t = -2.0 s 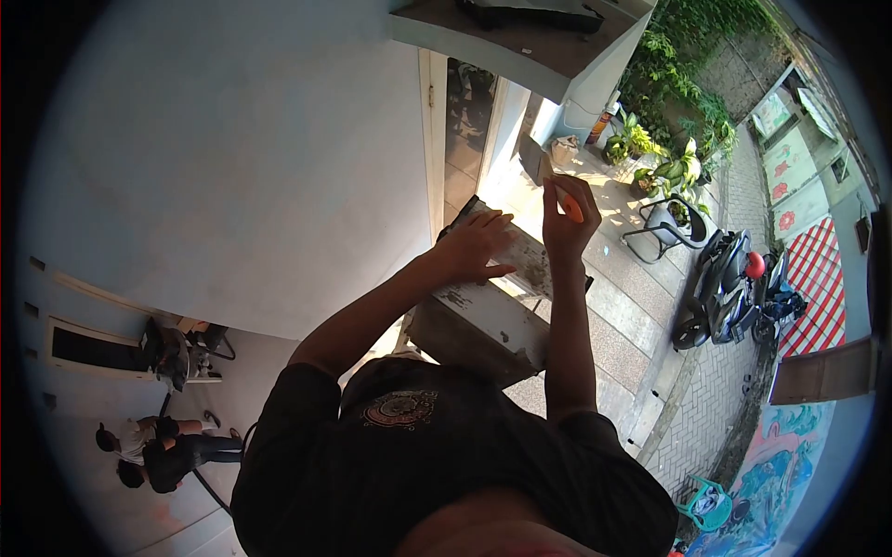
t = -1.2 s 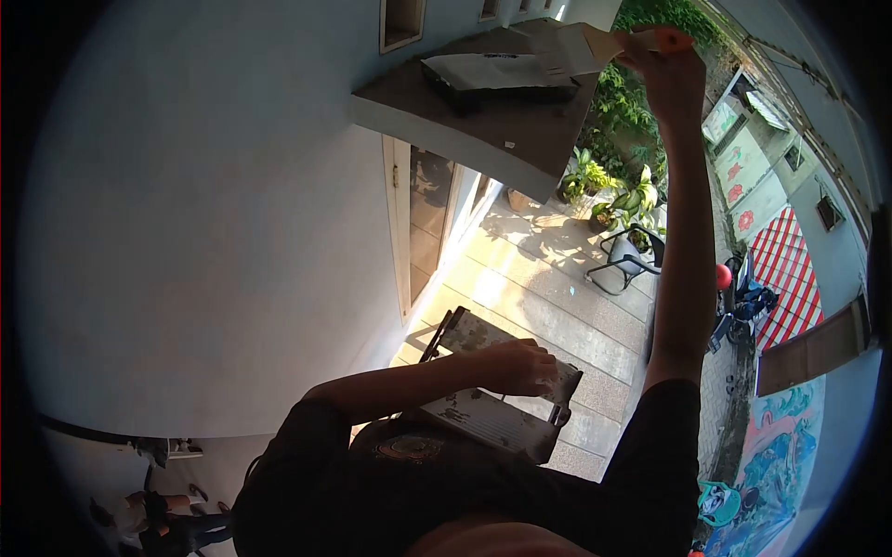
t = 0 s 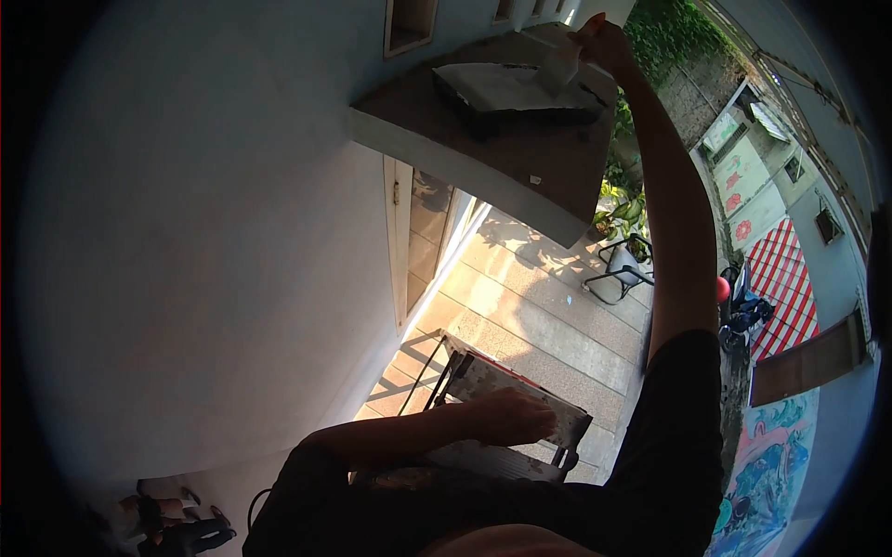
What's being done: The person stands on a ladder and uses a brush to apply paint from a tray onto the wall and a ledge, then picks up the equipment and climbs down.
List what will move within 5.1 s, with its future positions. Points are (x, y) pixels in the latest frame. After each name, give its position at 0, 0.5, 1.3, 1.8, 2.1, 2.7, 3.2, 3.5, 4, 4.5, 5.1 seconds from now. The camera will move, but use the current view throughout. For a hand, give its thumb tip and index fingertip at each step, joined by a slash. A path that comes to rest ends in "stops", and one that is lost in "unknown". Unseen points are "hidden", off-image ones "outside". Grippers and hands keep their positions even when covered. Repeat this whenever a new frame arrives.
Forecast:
paintbrush with orange handle: (573, 49) (589, 58) (430, 188) (375, 170) (356, 160) (410, 208) (367, 166) (453, 225) (385, 179) (396, 215) (405, 213)
left hand: (547, 433)/(540, 427) (547, 436)/(537, 428) (409, 367)/(438, 382) (431, 420)/(438, 432) (439, 433)/(442, 439) (449, 442)/(447, 446) (454, 444)/(446, 447) stops
right hand: (564, 40)/(582, 41) (592, 52)/(609, 54) (455, 194)/(458, 190) (383, 178)/(386, 170) (358, 171)/(361, 165) (412, 225)/(405, 217) (364, 187)/(364, 178) (448, 244)/(443, 237) (381, 203)/(382, 189) (397, 230)/(395, 218) (404, 231)/(403, 225)

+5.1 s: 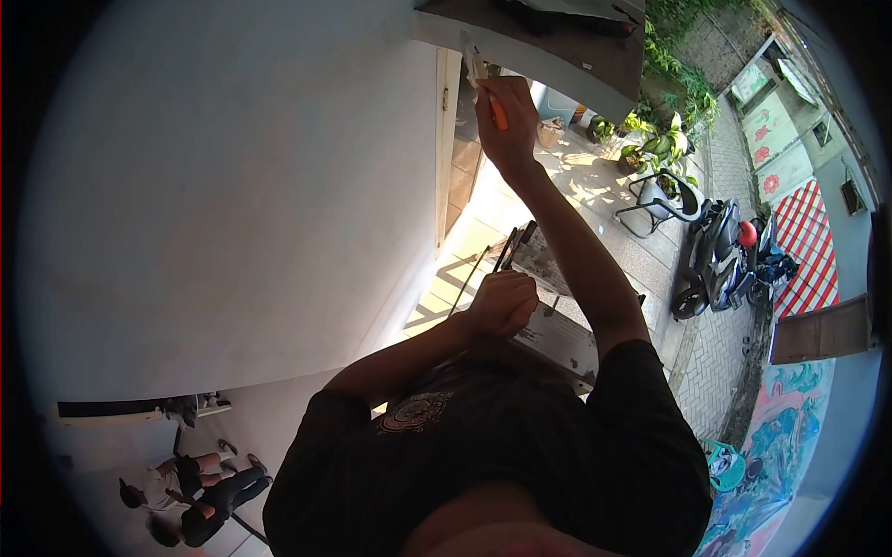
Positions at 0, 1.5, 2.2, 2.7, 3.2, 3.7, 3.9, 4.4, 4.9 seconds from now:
paintbrush with orange handle: (484, 77) (430, 42) (441, 41) (455, 44) (471, 48) (504, 61) (521, 67) (561, 105) (542, 93)
right hand: (482, 93)/(482, 86) (429, 49)/(431, 44) (444, 39)/(444, 38) (459, 43)/(459, 43) (476, 49)/(475, 48) (512, 62)/(508, 60) (530, 70)/(527, 67) (566, 116)/(565, 112) (539, 109)/(541, 102)

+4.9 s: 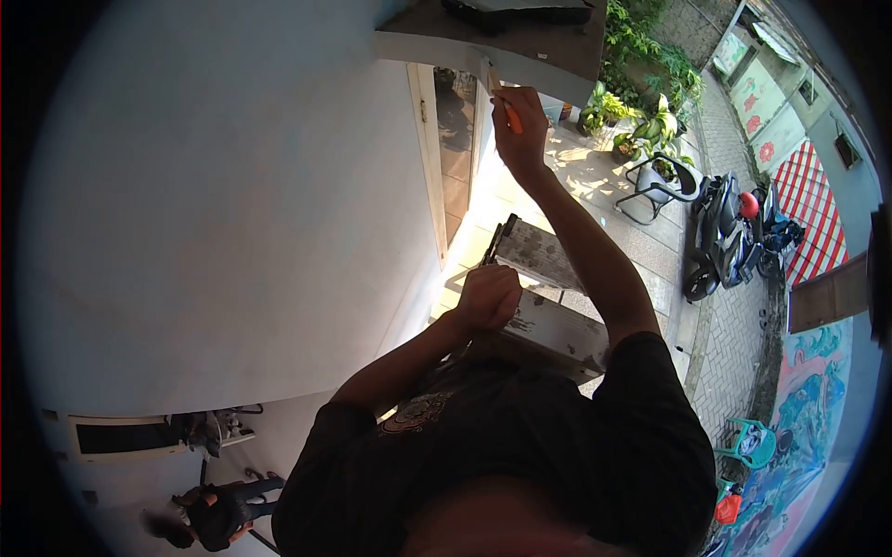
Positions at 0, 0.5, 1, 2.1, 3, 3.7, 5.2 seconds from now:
paintbrush with orange handle: (498, 88) (575, 140) (537, 106) (390, 53) (391, 86) (383, 77) (403, 84)
right hand: (498, 103)/(497, 96) (575, 158)/(576, 149) (536, 118)/(536, 112) (391, 61)/(391, 57) (394, 95)/(390, 90) (390, 89)/(388, 82) (427, 87)/(419, 86)

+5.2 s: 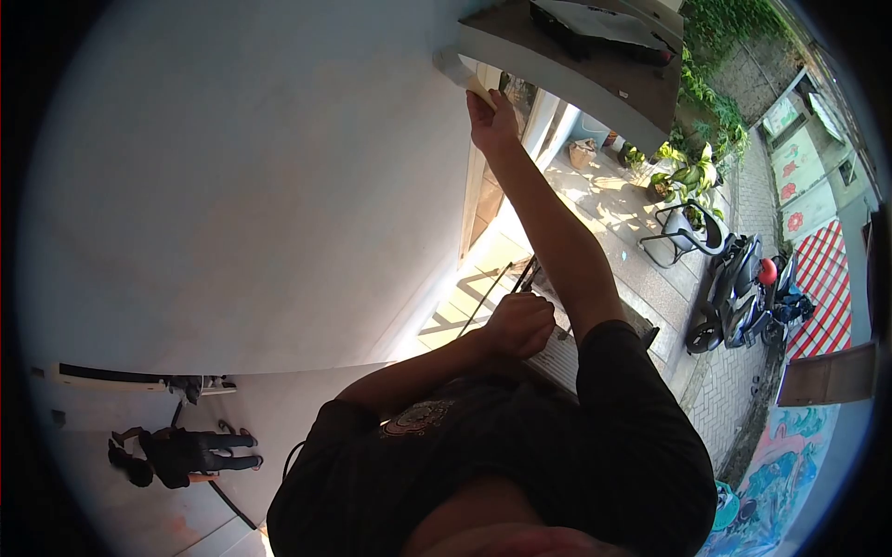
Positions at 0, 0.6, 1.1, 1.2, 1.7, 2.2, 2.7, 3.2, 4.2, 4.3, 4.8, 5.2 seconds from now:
paintbrush with orange handle: (472, 84) (502, 12) (450, 87) (465, 70) (464, 46) outside (444, 56) (465, 30) (480, 96) (483, 77) (478, 118) (455, 44)
right hand: (497, 93)/(488, 90) (507, 20)/(506, 14) (455, 103)/(453, 95) (472, 87)/(471, 79) (473, 60)/(469, 54) outside (457, 67)/(455, 61) (473, 45)/(469, 42) (487, 108)/(484, 104) (487, 92)/(483, 88) (486, 130)/(483, 129) (469, 65)/(462, 63)

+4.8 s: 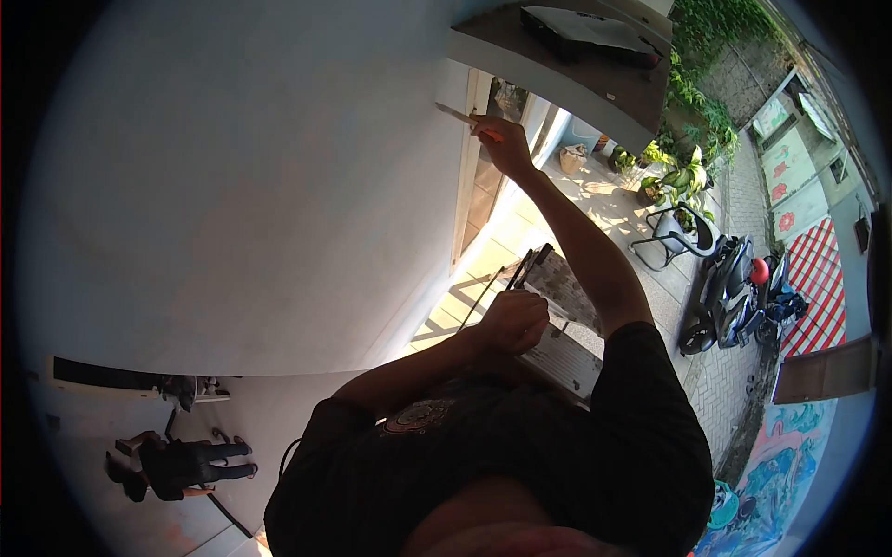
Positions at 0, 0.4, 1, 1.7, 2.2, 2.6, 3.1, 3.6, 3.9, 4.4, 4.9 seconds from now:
paintbrush with orange handle: (470, 121) (449, 49) (466, 26) (468, 62) (481, 83) (468, 66) (515, 89) (556, 117) (577, 130) (617, 160) (653, 191)
right hand: (478, 133)/(475, 132) (462, 69)/(455, 67) (470, 43)/(465, 41) (469, 71)/(469, 68) (476, 95)/(477, 88) (468, 79)/(468, 74) (512, 104)/(512, 99) (552, 133)/(553, 129) (574, 144)/(575, 142) (612, 171)/(614, 169) (646, 201)/(648, 200)

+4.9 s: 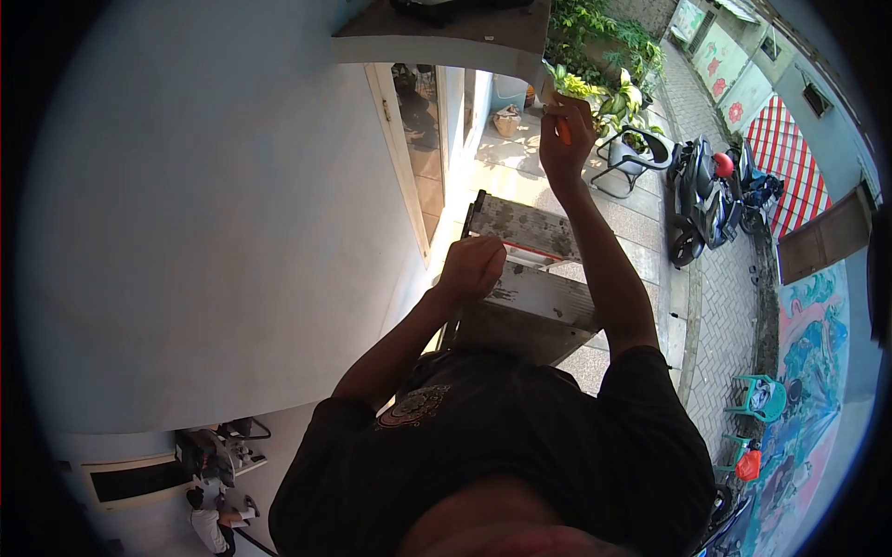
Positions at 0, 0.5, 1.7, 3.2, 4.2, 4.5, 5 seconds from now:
paintbrush with orange handle: (552, 100) (593, 111) (383, 65) (354, 67) (517, 84) (582, 118) (548, 159)
left hand: (501, 251)/(493, 260) (504, 251)/(497, 258) (500, 255)/(494, 258) (503, 255)/(495, 260) (509, 252)/(503, 261) (507, 235)/(508, 250) (541, 159)/(565, 173)
right hand: (550, 113)/(550, 110) (596, 120)/(596, 115) (387, 72)/(384, 66) (359, 75)/(356, 70) (520, 96)/(518, 88) (583, 134)/(583, 125) (535, 190)/(542, 179)

